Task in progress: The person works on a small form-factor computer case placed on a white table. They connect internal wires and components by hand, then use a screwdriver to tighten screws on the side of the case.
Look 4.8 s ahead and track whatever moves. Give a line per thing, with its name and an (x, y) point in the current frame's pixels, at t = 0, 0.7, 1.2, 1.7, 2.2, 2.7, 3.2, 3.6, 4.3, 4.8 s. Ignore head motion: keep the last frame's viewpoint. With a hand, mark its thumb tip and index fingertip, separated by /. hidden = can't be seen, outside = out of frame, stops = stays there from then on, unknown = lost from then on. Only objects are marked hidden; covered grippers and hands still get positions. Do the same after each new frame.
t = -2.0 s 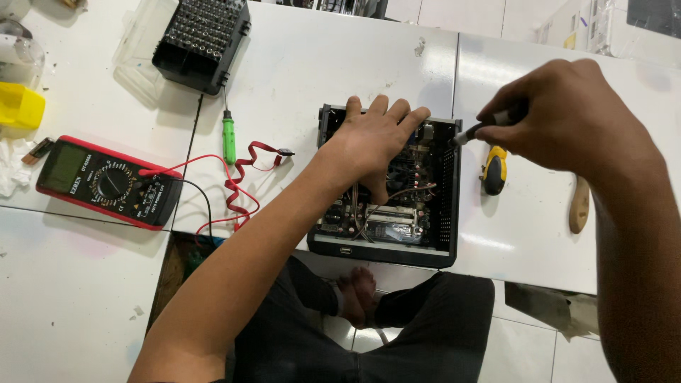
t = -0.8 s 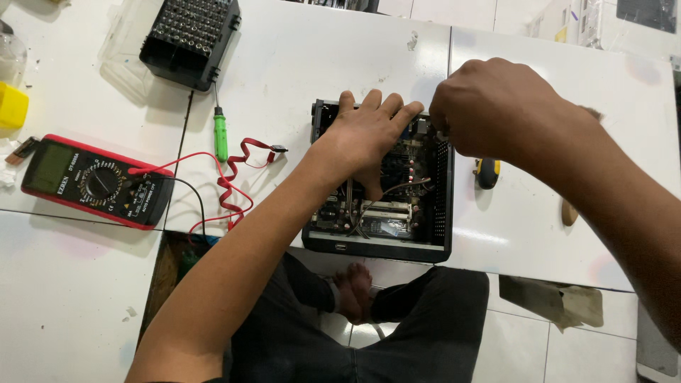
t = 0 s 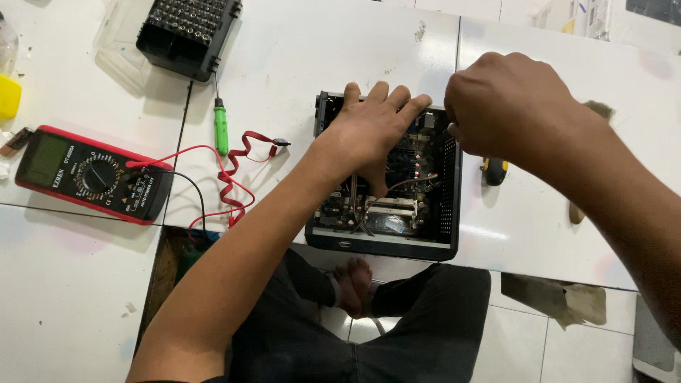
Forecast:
right hand: (466, 125)/(478, 134) (459, 125)/(497, 120) (459, 130)/(492, 125) (504, 123)/(486, 144) (449, 135)/(480, 127) (466, 128)/(470, 133) (462, 127)/(483, 132) (468, 131)/(485, 142) (470, 131)/(488, 132) (465, 132)/(481, 142)

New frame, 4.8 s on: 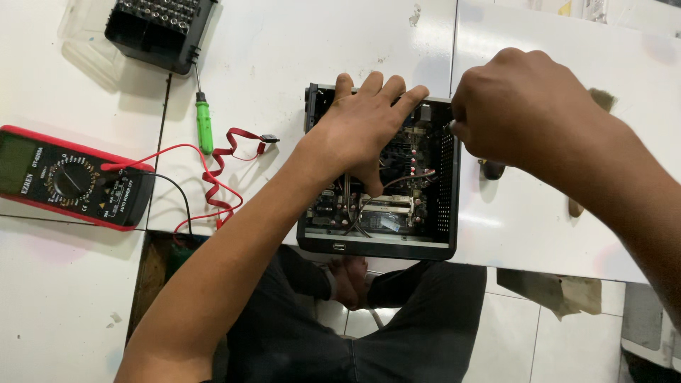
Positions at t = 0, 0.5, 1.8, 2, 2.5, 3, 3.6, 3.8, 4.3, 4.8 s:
black and silver precision screwdriver: hidden hidden hidden hidden hidden hidden (450, 129) (453, 127) (470, 119) (559, 92)
right hand: (462, 125)/(479, 135) (472, 119)/(484, 137) (454, 122)/(503, 131) (461, 115)/(485, 128) (442, 133)/(488, 132) (436, 115)/(484, 131) (505, 132)/(492, 133) (468, 129)/(502, 137) (509, 112)/(475, 124) (559, 111)/(568, 87)

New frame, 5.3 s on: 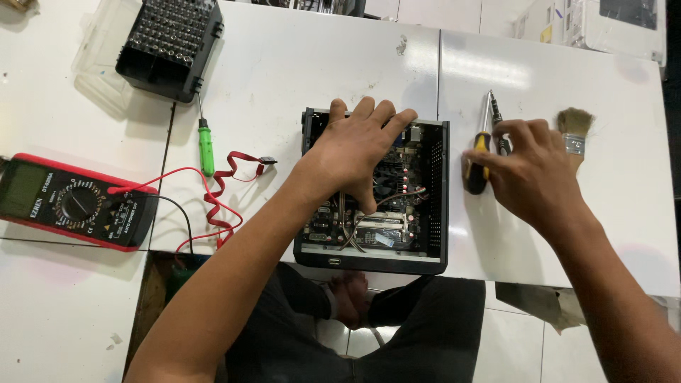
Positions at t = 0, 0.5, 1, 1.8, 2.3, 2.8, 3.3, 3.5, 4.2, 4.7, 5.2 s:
black and silver precision screwdriver: (500, 130) (504, 176) stops
yellow and black screwdriver: (480, 147) (572, 113) (485, 152) (486, 148) (465, 133) (455, 142) (464, 142) (462, 141) (452, 140) (457, 139) (457, 137)
right hand: (485, 170)/(465, 155) (577, 108)/(598, 98) (463, 152)/(474, 146) (465, 152)/(473, 144) (457, 152)/(460, 132) (454, 123)/(514, 145) (474, 166)/(464, 135) (470, 151)/(498, 146) (447, 171)/(455, 137) (467, 162)/(448, 128) (480, 141)/(460, 132)

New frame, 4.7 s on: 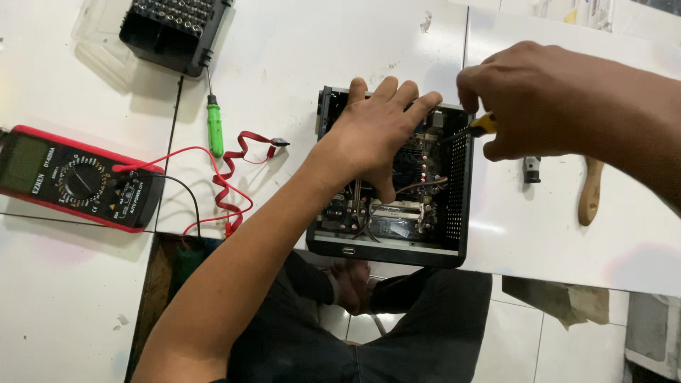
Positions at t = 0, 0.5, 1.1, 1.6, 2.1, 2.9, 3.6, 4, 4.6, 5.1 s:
yellow and black screwdriver: (483, 126) (484, 123) (491, 121) (486, 119) (481, 118) (488, 123) (494, 119) (483, 105) (473, 120) (475, 112)
left hand: (391, 207)/(435, 94) (392, 204)/(437, 95) (393, 201)/(437, 92) (391, 200)/(436, 92) (390, 201)/(435, 94) (393, 198)/(435, 92) (394, 191)/(426, 88) (410, 206)/(431, 88) (416, 208)/(429, 88) (411, 203)/(428, 88)
right hand: (494, 150)/(475, 113) (509, 128)/(488, 118) (503, 119)/(498, 118) (499, 133)/(487, 117) (503, 111)/(506, 126) (515, 139)/(497, 116) (507, 135)/(494, 108) (490, 117)/(479, 91) (477, 127)/(476, 115) (477, 111)/(473, 98)

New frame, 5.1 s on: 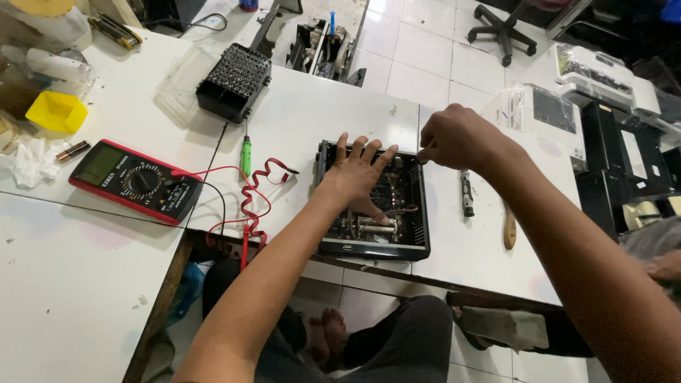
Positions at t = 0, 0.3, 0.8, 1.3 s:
right hand: (424, 155)/(422, 149) (431, 162)/(431, 153) (432, 160)/(438, 162) (409, 151)/(412, 145)

